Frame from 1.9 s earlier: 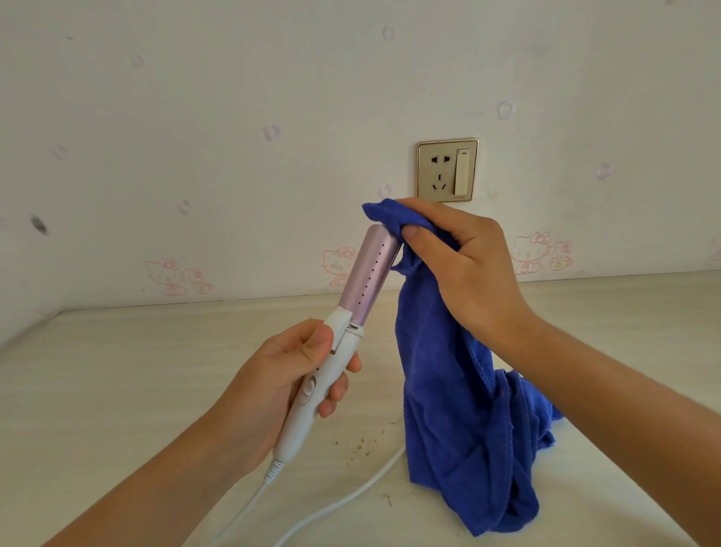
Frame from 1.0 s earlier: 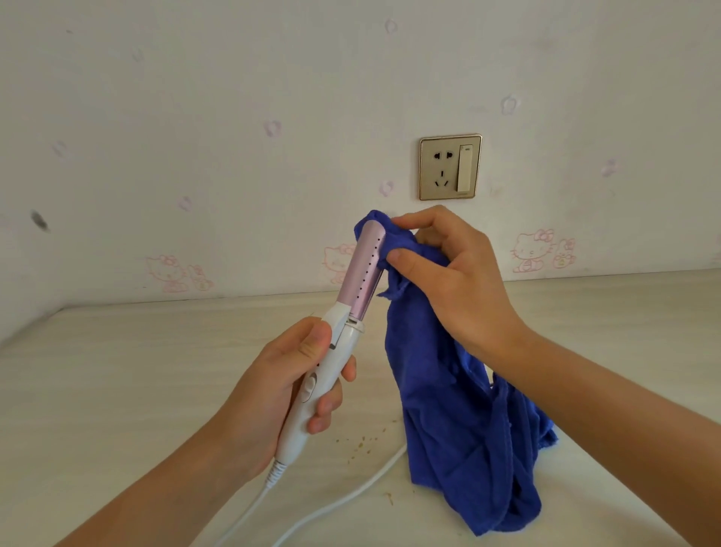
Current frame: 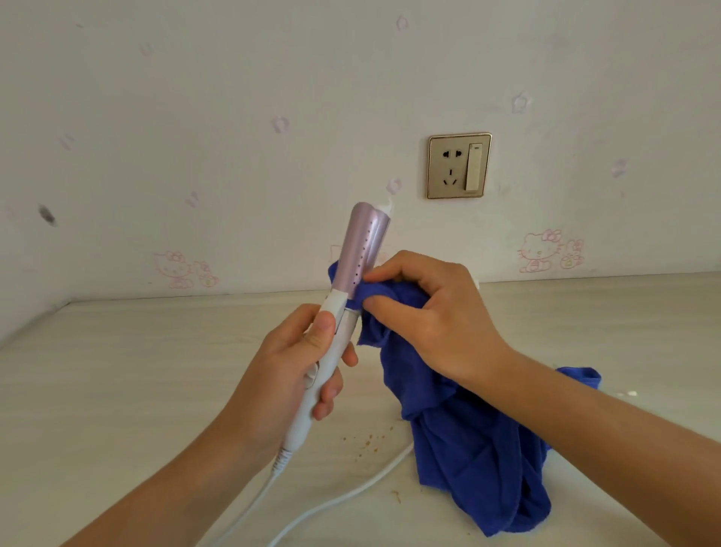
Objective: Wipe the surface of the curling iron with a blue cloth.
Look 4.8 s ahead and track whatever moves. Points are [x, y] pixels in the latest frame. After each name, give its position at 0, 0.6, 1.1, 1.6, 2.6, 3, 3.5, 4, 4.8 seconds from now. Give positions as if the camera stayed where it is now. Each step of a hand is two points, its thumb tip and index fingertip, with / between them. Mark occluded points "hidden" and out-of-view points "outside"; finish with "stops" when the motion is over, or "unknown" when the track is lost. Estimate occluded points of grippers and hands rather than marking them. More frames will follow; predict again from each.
white and purple curling iron: [333, 328] [327, 324] [331, 325] [344, 340] [349, 353] [310, 322] [315, 328] [345, 350] [349, 355]
blue cloth: [467, 423] [467, 421] [466, 422] [465, 404] [471, 396] [468, 393] [467, 392] [473, 393] [473, 388]
left hand: [328, 311]/[354, 324] [324, 312]/[348, 321] [327, 319]/[351, 327] [341, 329]/[362, 336] [342, 342]/[365, 357] [288, 303]/[337, 329] [287, 299]/[351, 329] [330, 340]/[372, 359] [336, 343]/[372, 355]
right hand: [372, 293]/[363, 282] [370, 290]/[363, 280] [378, 287]/[364, 275] [407, 254]/[394, 242] [437, 233]/[426, 224] [436, 230]/[425, 226] [431, 231]/[420, 226] [428, 243]/[413, 259] [425, 239]/[410, 251]

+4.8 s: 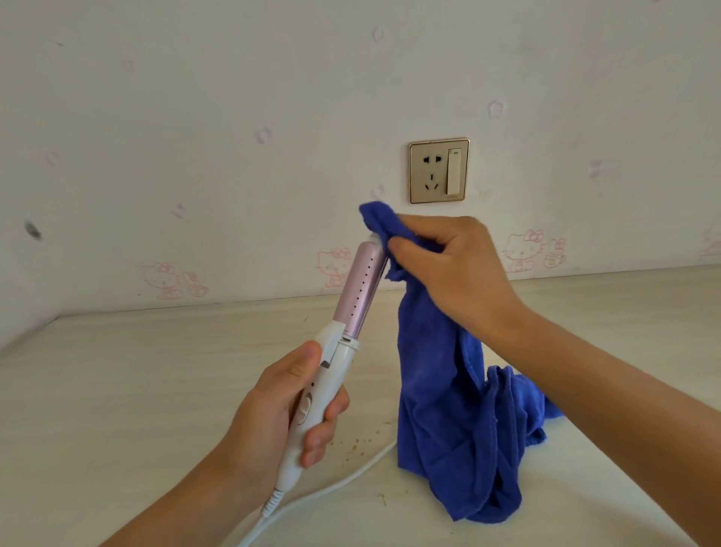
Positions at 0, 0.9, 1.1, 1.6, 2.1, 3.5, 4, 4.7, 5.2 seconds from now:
white and purple curling iron: [331, 361] [324, 353] [321, 364] [322, 350] [325, 360] [326, 347] [320, 339] [321, 345] [316, 341]
blue cloth: [454, 389] [448, 403] [450, 413] [443, 402] [441, 404] [438, 402] [442, 422] stops
left hand: [317, 350]/[355, 360] [313, 347]/[350, 351] [310, 351]/[345, 362] [308, 335]/[341, 352] [311, 344]/[344, 355] [315, 328]/[346, 349] [310, 328]/[338, 356] stops
right hand: [404, 245]/[389, 257] [365, 296]/[388, 314] [359, 306]/[372, 329] [370, 262]/[362, 247] [373, 268]/[364, 257] [381, 257]/[371, 249] [354, 296]/[348, 288] [357, 293]/[352, 288] [350, 302]/[347, 296]

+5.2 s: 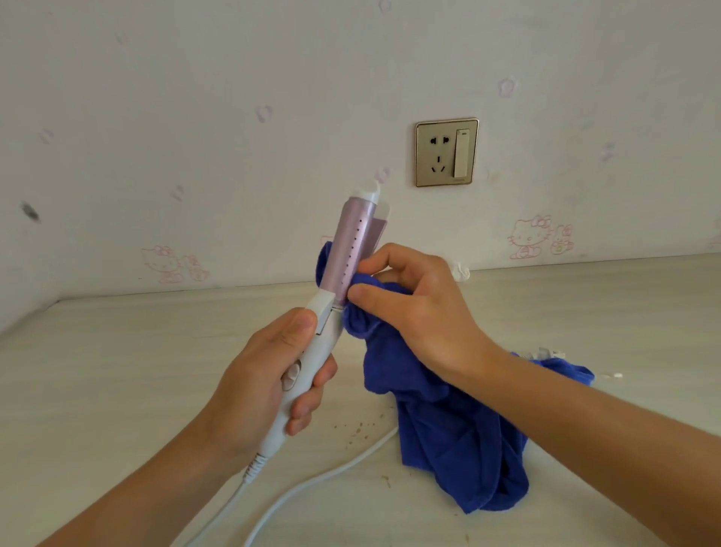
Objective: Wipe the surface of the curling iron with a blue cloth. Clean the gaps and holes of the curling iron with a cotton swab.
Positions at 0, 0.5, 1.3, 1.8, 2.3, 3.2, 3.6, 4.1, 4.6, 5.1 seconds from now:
white and purple curling iron: [321, 324] [337, 341] [321, 342] [279, 386] [247, 416] [259, 399] stops
blue cloth: [447, 408] [444, 395] [448, 373] [465, 333] [446, 359] [462, 350] stops
cotton swab: [607, 376] [607, 376] [607, 376] [607, 376] [607, 376] hidden hidden [598, 412] [438, 431] hidden
left hand: [311, 313]/[340, 341] [322, 325]/[354, 345] [309, 333]/[319, 363] [307, 409]/[298, 370] [277, 443]/[265, 400] [577, 384]/[569, 379] [634, 402]/[609, 370] [597, 404]/[557, 430] [422, 427]/[412, 457] [432, 399]/[415, 425]
right hand: [355, 285]/[352, 279] [388, 257]/[381, 253] [423, 234]/[416, 230] [472, 186]/[468, 174] [450, 400]/[428, 369] [600, 372]/[589, 368] [639, 381]/[629, 386] [595, 406]/[589, 416] [460, 435]/[489, 452] [459, 413]/[496, 448]

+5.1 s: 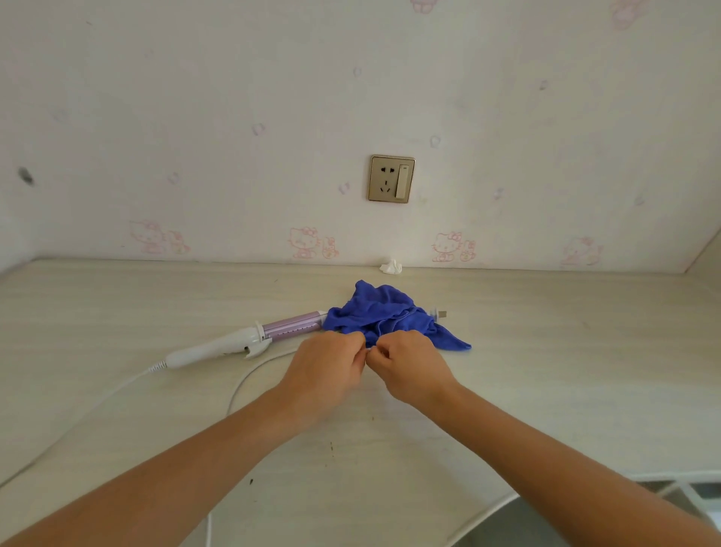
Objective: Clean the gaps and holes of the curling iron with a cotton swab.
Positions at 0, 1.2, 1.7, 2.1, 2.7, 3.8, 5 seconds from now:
white and purple curling iron: [240, 342] [236, 330] [262, 343] [277, 325] [279, 328] stops
cotton swab: hidden [314, 357] [287, 333] [289, 335] [297, 316] [290, 336] [269, 376]
left hand: [362, 342]/[349, 358] [247, 310]/[249, 329] [265, 315]/[284, 333] [275, 300]/[298, 315] [273, 301]/[303, 314] [280, 307]/[301, 324] [274, 307]/[300, 325]
right hand: [378, 352]/[396, 369] [334, 361]/[319, 361] [301, 339]/[297, 343] [302, 340]/[296, 345] [308, 319]/[303, 325] [303, 340]/[306, 342] [284, 375]/[279, 377]

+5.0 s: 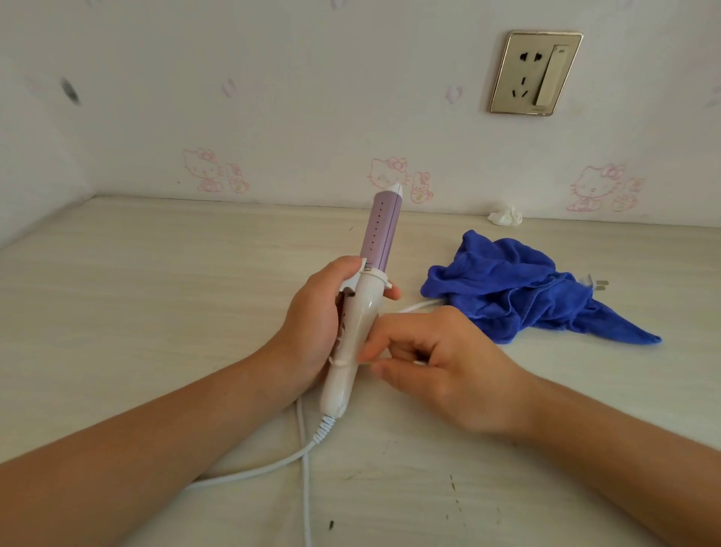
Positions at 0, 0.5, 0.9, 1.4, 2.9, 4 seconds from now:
white and purple curling iron: [365, 297] [353, 291] [351, 291] [368, 296] [378, 311] [374, 300]
cotton swab: [357, 363] [348, 388] [357, 352] [387, 310] [401, 300] [376, 330]
left hand: [360, 259]/[396, 289] [342, 255]/[385, 290] [345, 254]/[381, 276] [364, 246]/[390, 281] [364, 272]/[394, 298] [363, 268]/[393, 294]
right hand: [376, 361]/[368, 363] [370, 388]/[363, 390] [375, 356]/[372, 357] [398, 313]/[396, 317] [411, 304]/[409, 309] [394, 333]/[391, 338]

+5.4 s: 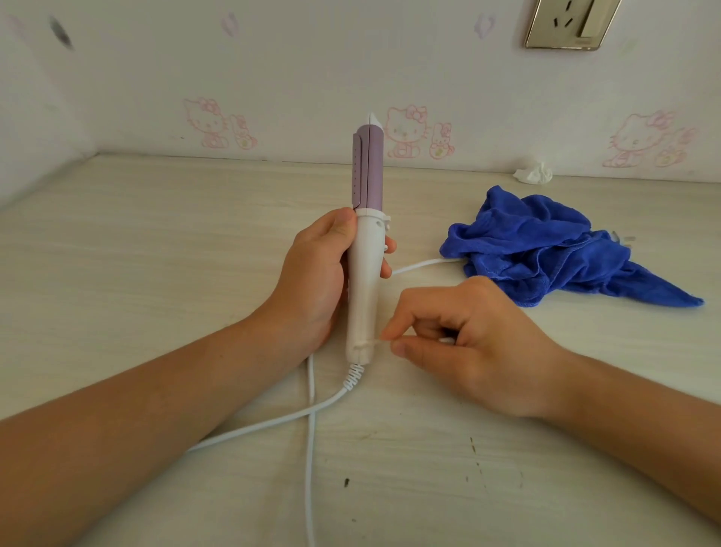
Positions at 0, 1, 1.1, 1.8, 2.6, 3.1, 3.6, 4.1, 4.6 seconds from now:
white and purple curling iron: [367, 240] [387, 255] [388, 255] [397, 269] [396, 272] [389, 267] [383, 265] [384, 260] [395, 245]
cotton swab: [380, 342] [408, 271] [401, 285] [407, 265] [415, 261] [397, 287] [389, 292] [407, 271] [408, 273]
left hand: [344, 210]/[381, 231] [372, 227]/[407, 245] [374, 225]/[410, 240] [382, 237]/[420, 237] [382, 251]/[419, 248] [394, 233]/[414, 250] [398, 225]/[409, 251] [383, 226]/[411, 246] [378, 252]/[417, 226]
right hand: [394, 342]/[392, 348] [419, 278]/[421, 283] [419, 279]/[419, 285] [430, 263]/[431, 268] [427, 268]/[428, 276] [420, 281]/[420, 289] [415, 289]/[414, 296] [422, 278]/[417, 283] [422, 276]/[426, 283]

